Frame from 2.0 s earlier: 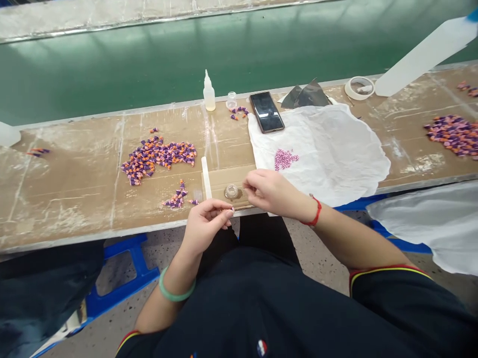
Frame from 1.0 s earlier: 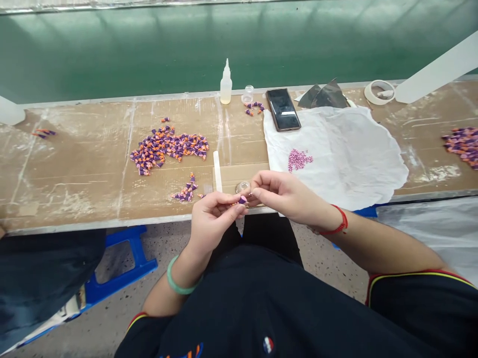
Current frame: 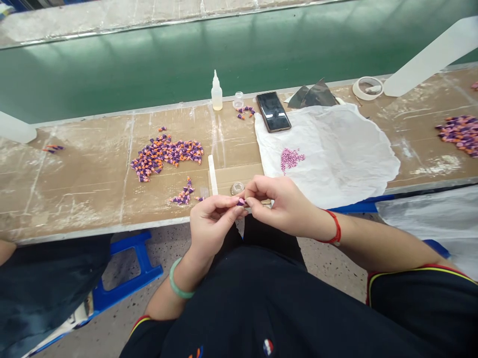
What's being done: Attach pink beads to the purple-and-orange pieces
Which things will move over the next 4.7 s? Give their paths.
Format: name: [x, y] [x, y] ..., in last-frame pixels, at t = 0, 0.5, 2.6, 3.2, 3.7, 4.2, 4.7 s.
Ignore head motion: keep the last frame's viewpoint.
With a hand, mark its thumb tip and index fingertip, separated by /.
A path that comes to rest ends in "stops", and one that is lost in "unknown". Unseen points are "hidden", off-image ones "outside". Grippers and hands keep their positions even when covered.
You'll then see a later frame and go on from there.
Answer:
purple-and-orange piece: hidden hidden hidden hidden [186, 165] [232, 201] [242, 208]
left hand: [248, 208]/[240, 204] [244, 204]/[237, 203] [172, 171]/[173, 171] [180, 162]/[176, 166] [191, 168]/[182, 165] [236, 198]/[229, 200] [245, 206]/[237, 209]
right hand: [247, 204]/[250, 207] [244, 200]/[252, 208] [333, 188]/[330, 198] [332, 187]/[329, 194] [327, 184]/[323, 191] [295, 177]/[293, 179] [288, 175]/[287, 178]

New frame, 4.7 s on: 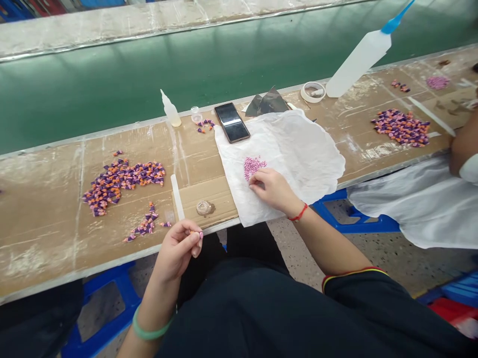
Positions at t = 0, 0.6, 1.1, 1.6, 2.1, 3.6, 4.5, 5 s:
purple-and-orange piece: [200, 235] [210, 237] [238, 215] [237, 223] [235, 225] [183, 235] [190, 242] [189, 241]
thin applicator pin: hidden hidden [241, 210] [239, 214] [235, 218] [199, 204] hidden hidden
left hand: [201, 233]/[198, 235] [213, 233]/[208, 238] [241, 213]/[243, 215] [235, 219]/[236, 226] [232, 221]/[235, 229] [186, 239]/[184, 235] [191, 251]/[190, 244] [189, 250]/[188, 242]
right hand: [253, 185]/[252, 189] [252, 186]/[251, 191] [245, 206]/[250, 215] [243, 213]/[246, 220] [240, 219]/[244, 226] [204, 208]/[209, 209] [200, 238]/[207, 243] [200, 239]/[204, 246]

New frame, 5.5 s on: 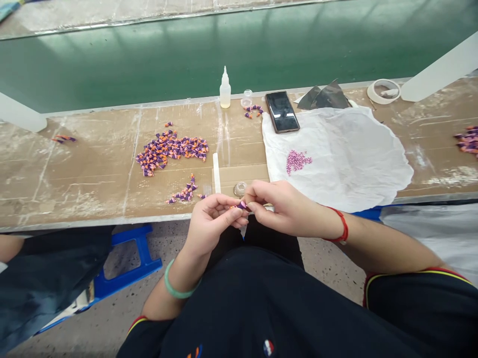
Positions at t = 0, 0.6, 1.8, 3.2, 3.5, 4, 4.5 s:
purple-and-orange piece: hidden hidden hidden [228, 198] [234, 208] [239, 212] [275, 204]
left hand: [246, 210]/[239, 205] [249, 205]/[240, 200] [181, 156]/[185, 158] [229, 198]/[223, 198] [235, 206]/[234, 207] [239, 204]/[239, 212] [275, 199]/[276, 205]
right hand: [251, 205]/[257, 211] [253, 199]/[254, 204] [294, 182]/[288, 183] [295, 175]/[291, 178] [295, 176]/[292, 179] [292, 175]/[290, 181] [286, 192]/[288, 200]

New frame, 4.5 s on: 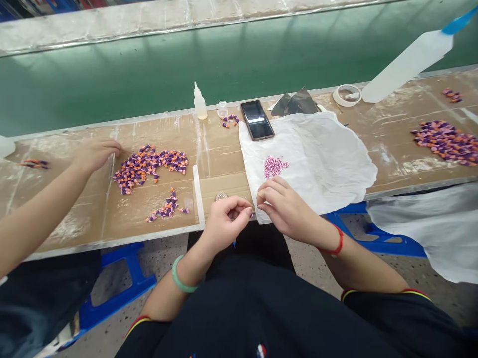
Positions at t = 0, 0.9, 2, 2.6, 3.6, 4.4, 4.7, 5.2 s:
purple-and-orange piece: [251, 215] [247, 220] [202, 218] [206, 219] [201, 219] [204, 225] [205, 223] [207, 220]
thin applicator pin: hidden [247, 213] [221, 195] [220, 194] [209, 214] hidden hidden hidden
left hand: [250, 210]/[253, 215] [245, 217]/[244, 223] [207, 219]/[210, 221] [208, 219]/[205, 218] [202, 224]/[202, 220] [207, 229]/[202, 225] [209, 228]/[203, 223] [209, 226]/[206, 221]
right hand: [261, 202]/[263, 210] [252, 215]/[256, 220] [227, 197]/[232, 198] [227, 198]/[232, 198] [210, 215]/[220, 216] [212, 223]/[220, 228] [213, 223]/[219, 228] [215, 220]/[221, 227]

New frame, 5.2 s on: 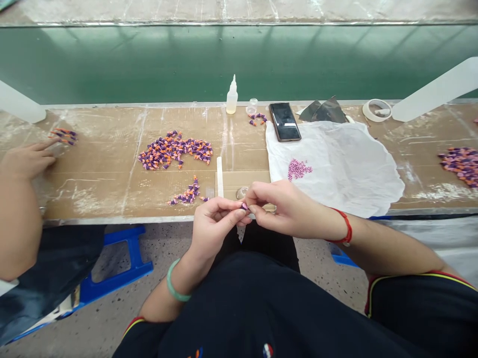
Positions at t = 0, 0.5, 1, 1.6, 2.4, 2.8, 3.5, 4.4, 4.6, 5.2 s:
purple-and-orange piece: [244, 206] [224, 201] hidden hidden hidden hidden hidden hidden hidden hidden
purple-and-orange piece: hidden hidden hidden [202, 154] [232, 185] [237, 203] [241, 212] [266, 218] stops
left hand: [250, 211]/[240, 208] [222, 201]/[224, 204] [199, 161]/[202, 161] [203, 155]/[202, 153] [237, 182]/[225, 183] [240, 200]/[232, 201] [244, 206]/[238, 213] [272, 209]/[264, 201] [274, 211]/[265, 203] [273, 207]/[259, 214]
right hand: [252, 208]/[258, 215] [279, 186]/[279, 190] [290, 182]/[287, 187] [300, 180]/[297, 185] [304, 182]/[300, 185] [296, 182]/[292, 185] [289, 182]/[290, 187] [279, 200]/[282, 207] [280, 201]/[282, 206] [273, 209]/[272, 213]

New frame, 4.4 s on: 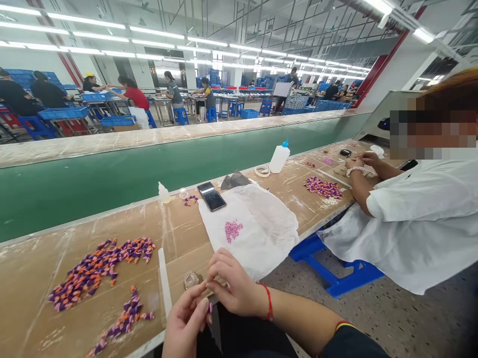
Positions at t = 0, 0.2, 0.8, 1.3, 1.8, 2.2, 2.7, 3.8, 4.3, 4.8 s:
purple-and-orange piece: [209, 308] [209, 309] [207, 306] [200, 313] [194, 314] [189, 315] [186, 318] [171, 322] [166, 314] [170, 316]
thin applicator pin: hidden hidden hidden hidden hidden hidden hidden [190, 276] [185, 281] [175, 309]
left hand: [206, 296]/[208, 284] [208, 297]/[209, 287] [204, 295]/[204, 305] [197, 298]/[200, 308] [194, 306]/[195, 321] [188, 308]/[187, 324] [185, 305]/[186, 317] [177, 319]/[170, 325] [167, 318]/[164, 318] [172, 324]/[166, 324]
right hand: [208, 283]/[211, 289] [209, 284]/[211, 288] [203, 297]/[208, 300] [197, 306]/[205, 308] [193, 306]/[196, 313] [192, 303]/[197, 313] [191, 305]/[196, 313] [194, 278]/[200, 279] [188, 285]/[195, 285] [174, 314]/[182, 314]

